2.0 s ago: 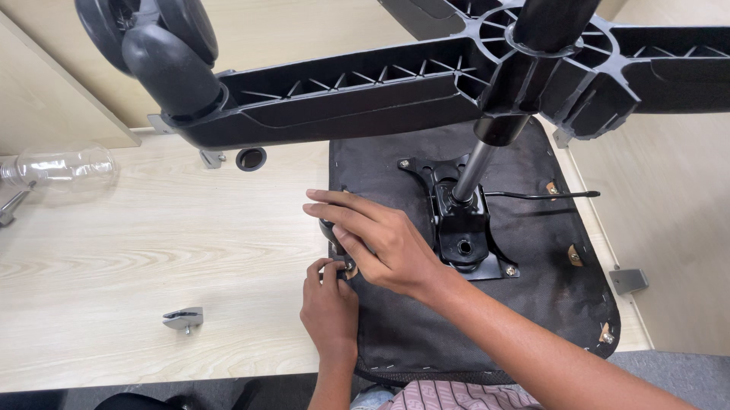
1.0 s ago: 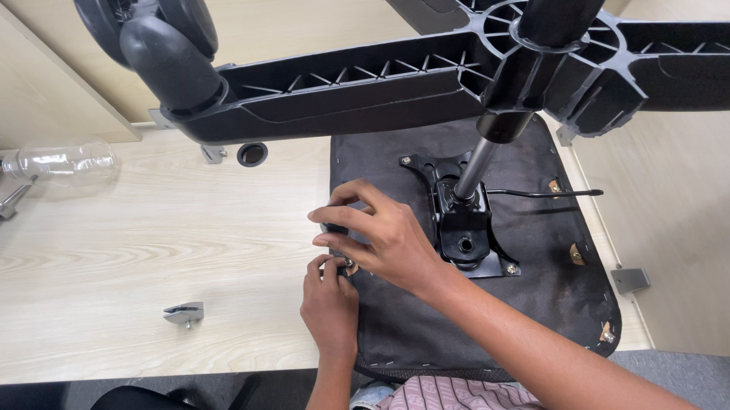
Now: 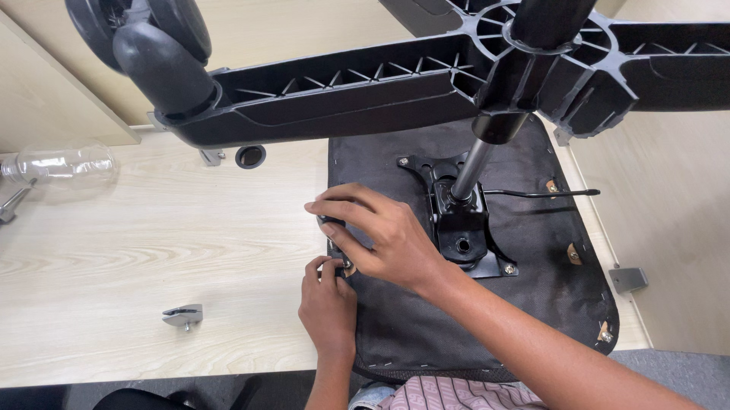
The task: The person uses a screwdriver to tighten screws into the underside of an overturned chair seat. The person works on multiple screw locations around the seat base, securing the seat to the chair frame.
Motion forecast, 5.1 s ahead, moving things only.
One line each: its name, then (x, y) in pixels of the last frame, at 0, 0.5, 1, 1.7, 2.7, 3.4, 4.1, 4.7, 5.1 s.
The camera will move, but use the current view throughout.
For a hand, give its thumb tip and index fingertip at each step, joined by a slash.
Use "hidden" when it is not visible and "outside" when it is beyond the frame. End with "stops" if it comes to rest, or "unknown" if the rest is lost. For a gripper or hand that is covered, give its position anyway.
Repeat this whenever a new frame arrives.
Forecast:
right hand: (324, 226)/(310, 210) (326, 234)/(317, 210) (330, 227)/(316, 208) (325, 235)/(318, 211) (321, 238)/(318, 214) (324, 233)/(312, 215) (333, 229)/(311, 213) (321, 240)/(316, 218) (323, 241)/(314, 218)

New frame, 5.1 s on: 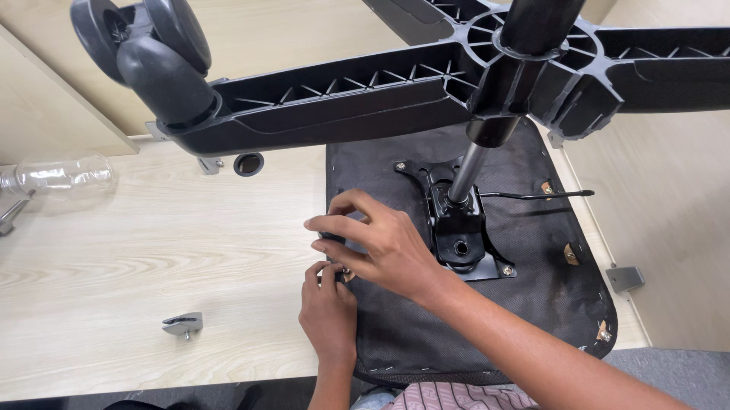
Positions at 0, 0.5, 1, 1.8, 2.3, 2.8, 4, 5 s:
right hand: (321, 248)/(312, 226) (318, 245)/(315, 216) (328, 236)/(312, 217) (332, 238)/(319, 218) (328, 244)/(320, 217) (338, 232)/(315, 215) (330, 245)/(323, 222) (335, 238)/(319, 218)

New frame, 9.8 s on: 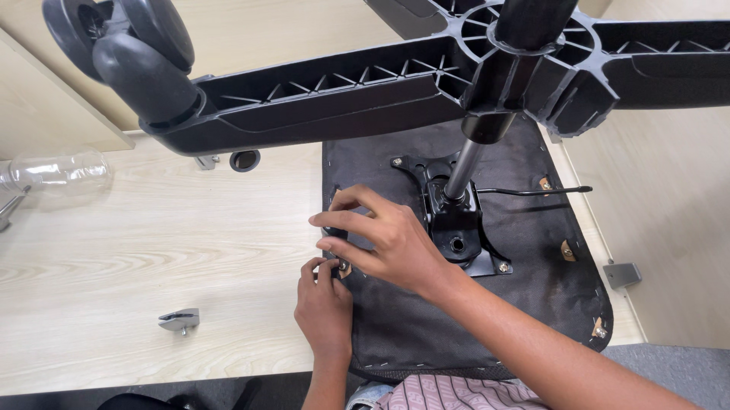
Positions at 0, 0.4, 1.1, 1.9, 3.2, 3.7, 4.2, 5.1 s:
right hand: (323, 246)/(318, 223) (327, 238)/(315, 216) (325, 242)/(312, 220) (328, 230)/(312, 207) (325, 237)/(317, 218) (328, 244)/(320, 223) (337, 230)/(319, 214) (326, 236)/(319, 216)

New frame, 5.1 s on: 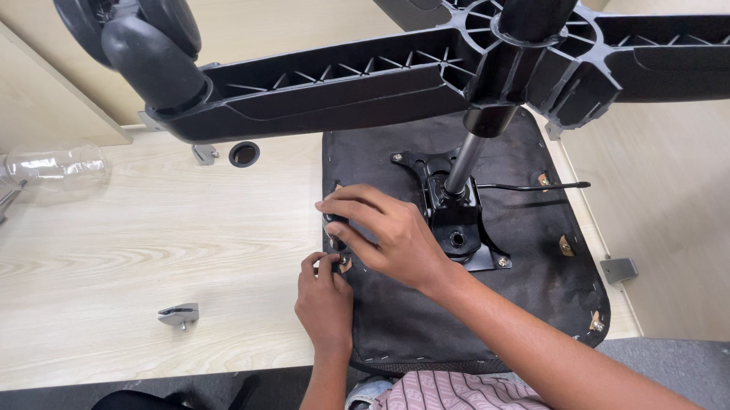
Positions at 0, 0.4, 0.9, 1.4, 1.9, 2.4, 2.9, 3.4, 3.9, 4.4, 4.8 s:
right hand: (330, 229)/(323, 209) (331, 234)/(322, 214) (333, 228)/(320, 209) (341, 227)/(320, 207) (329, 237)/(321, 218) (333, 228)/(315, 211) (336, 231)/(312, 216) (320, 245)/(317, 217) (328, 238)/(318, 216) (329, 237)/(318, 217) (338, 231)/(315, 211)

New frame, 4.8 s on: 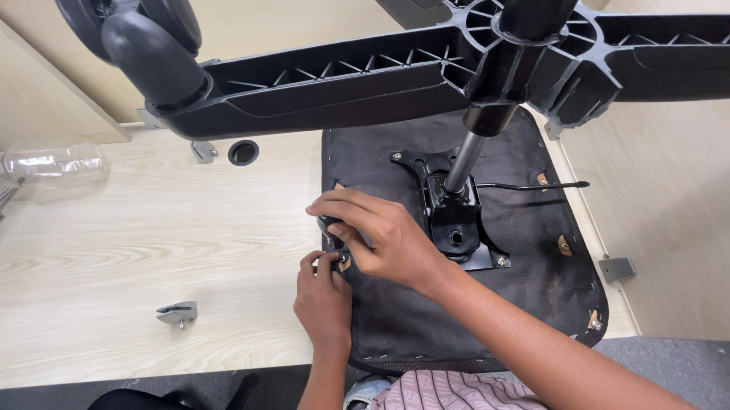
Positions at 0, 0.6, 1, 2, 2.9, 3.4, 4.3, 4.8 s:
black-handled screwdriver: (330, 228) (332, 224) (337, 219) (333, 222) (402, 194) (395, 199) (387, 215) (366, 260)
silver screw: hidden hidden (405, 278) (405, 278) (398, 271) (368, 268) (345, 333) (347, 342)
left hand: (330, 272)/(332, 257) (331, 273)/(332, 256) (338, 263)/(336, 260) (328, 265)/(326, 254) (400, 275)/(393, 268) (374, 275)/(369, 262) (345, 341)/(339, 333) (346, 350)/(341, 340)
right hand: (337, 229)/(314, 210) (319, 234)/(317, 207) (328, 227)/(320, 197) (324, 236)/(318, 203) (393, 177)/(394, 157) (387, 185)/(387, 165) (373, 213)/(371, 190) (355, 260)/(350, 235)

